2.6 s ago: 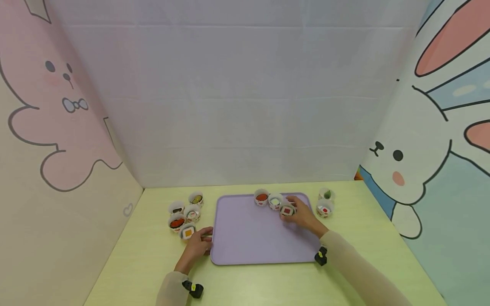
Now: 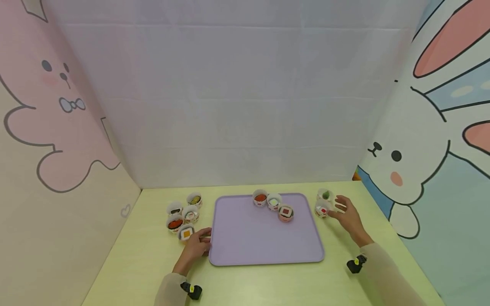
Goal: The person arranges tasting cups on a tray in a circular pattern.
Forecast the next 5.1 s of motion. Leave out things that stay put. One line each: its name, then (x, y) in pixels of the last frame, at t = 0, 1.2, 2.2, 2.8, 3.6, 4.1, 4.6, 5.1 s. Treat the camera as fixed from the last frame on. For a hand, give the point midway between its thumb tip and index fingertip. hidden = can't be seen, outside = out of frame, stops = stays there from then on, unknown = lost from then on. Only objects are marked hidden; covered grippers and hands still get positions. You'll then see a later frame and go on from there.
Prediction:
white cup with red-dotted white food: (324, 209) (323, 208) (330, 206) (332, 202) (309, 215) (298, 221) (292, 226) (291, 227)
right hand: (331, 202) (321, 207) (329, 204) (331, 200) (307, 213) (296, 219) (291, 224) (289, 226)

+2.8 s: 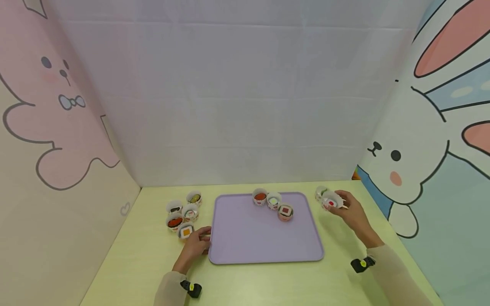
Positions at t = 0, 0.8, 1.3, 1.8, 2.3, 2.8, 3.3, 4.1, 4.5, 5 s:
white cup with red-dotted white food: (332, 201) (309, 214) (298, 220) (292, 225) (290, 226) (287, 226) stops
right hand: (330, 199) (307, 212) (296, 218) (290, 223) (289, 225) (287, 226) (286, 226) (298, 217) (310, 202) (320, 190)

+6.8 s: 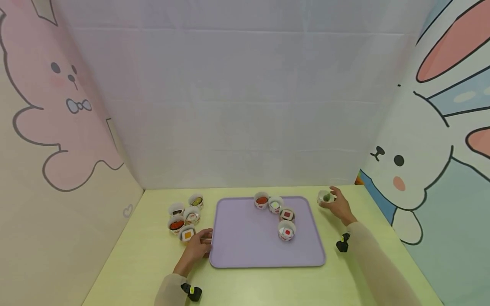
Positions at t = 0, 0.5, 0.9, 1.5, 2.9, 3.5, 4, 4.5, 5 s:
white cup with green food: (325, 198) (326, 198) (327, 198) (331, 187) (300, 199) (289, 214) (284, 232) (279, 245) (278, 250)
right hand: (325, 195) (325, 196) (325, 195) (329, 183) (298, 199) (287, 215) (281, 232) (276, 244) (276, 250)

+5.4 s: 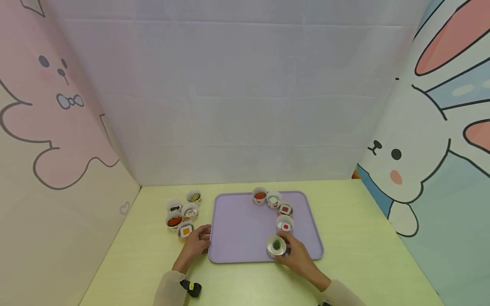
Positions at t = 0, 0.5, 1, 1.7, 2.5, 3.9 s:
right hand: (274, 247) (277, 243) (279, 241) (280, 244) (289, 234) (314, 218)

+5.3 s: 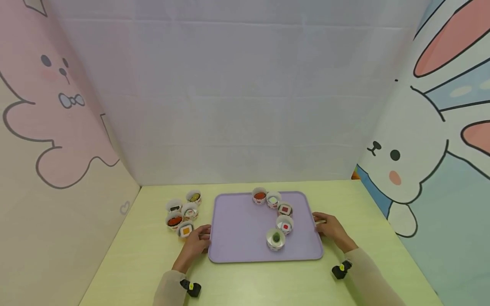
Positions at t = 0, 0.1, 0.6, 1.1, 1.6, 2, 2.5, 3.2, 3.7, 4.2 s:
left hand: (210, 234) (210, 234) (208, 227) (196, 220) (181, 222) (181, 227) (178, 231) (183, 231) stops

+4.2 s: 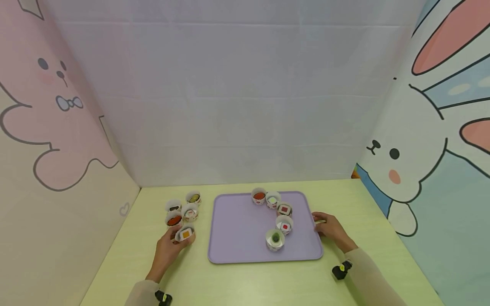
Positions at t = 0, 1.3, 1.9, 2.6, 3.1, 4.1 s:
cup with orange-centered sushi roll: (185, 235) (208, 224) (228, 229) (244, 236) (252, 240) (257, 241)
left hand: (183, 233) (209, 223) (227, 228) (245, 235) (254, 238) (256, 238)

